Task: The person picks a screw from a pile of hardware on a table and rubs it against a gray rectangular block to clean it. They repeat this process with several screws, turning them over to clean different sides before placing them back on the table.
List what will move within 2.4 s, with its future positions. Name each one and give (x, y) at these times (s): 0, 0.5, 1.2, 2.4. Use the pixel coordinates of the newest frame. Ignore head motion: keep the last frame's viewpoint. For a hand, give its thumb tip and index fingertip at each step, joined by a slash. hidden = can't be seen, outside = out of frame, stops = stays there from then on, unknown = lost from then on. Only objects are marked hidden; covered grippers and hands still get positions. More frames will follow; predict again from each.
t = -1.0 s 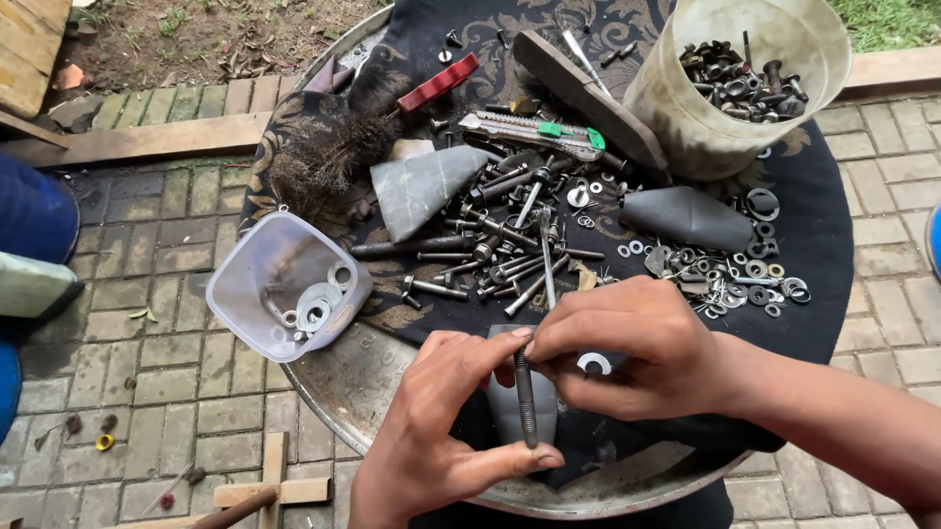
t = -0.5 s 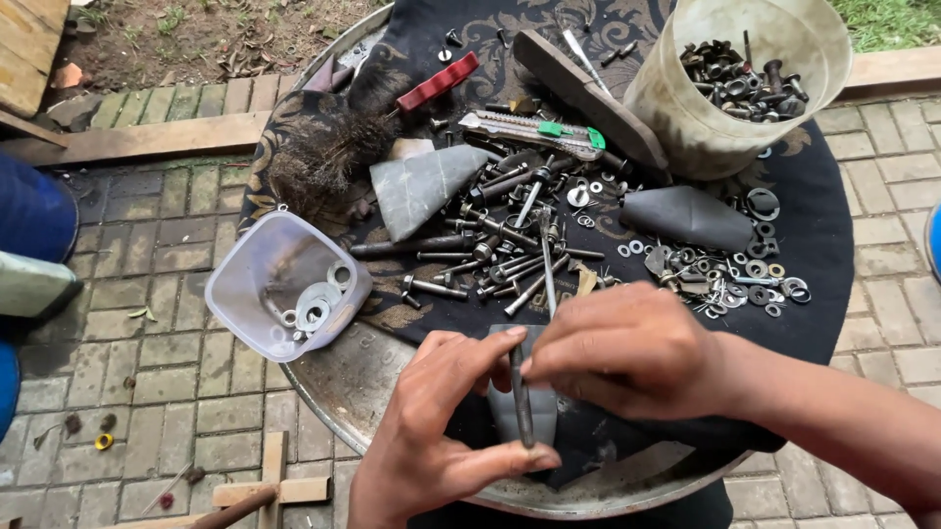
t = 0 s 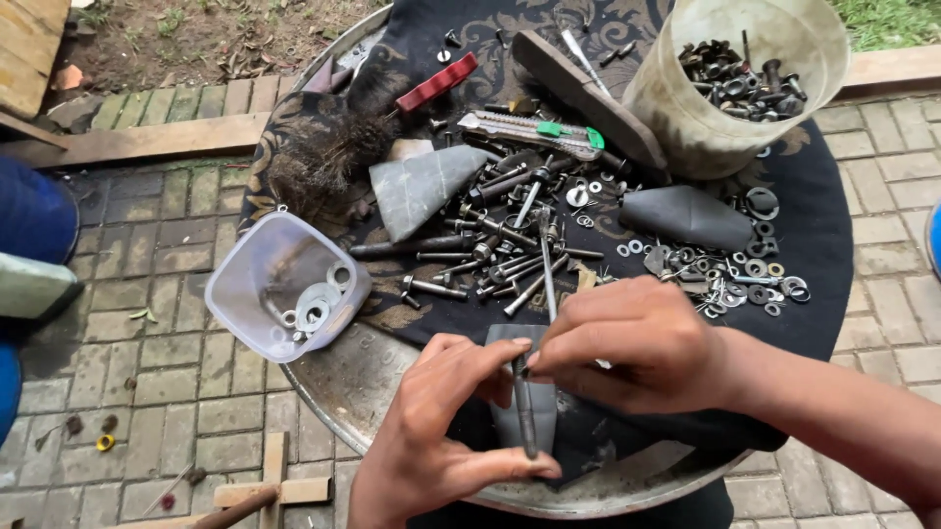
left hand: (554, 476)/(529, 347) (550, 457)/(532, 336) (549, 455)/(528, 337) (550, 465)/(524, 337)

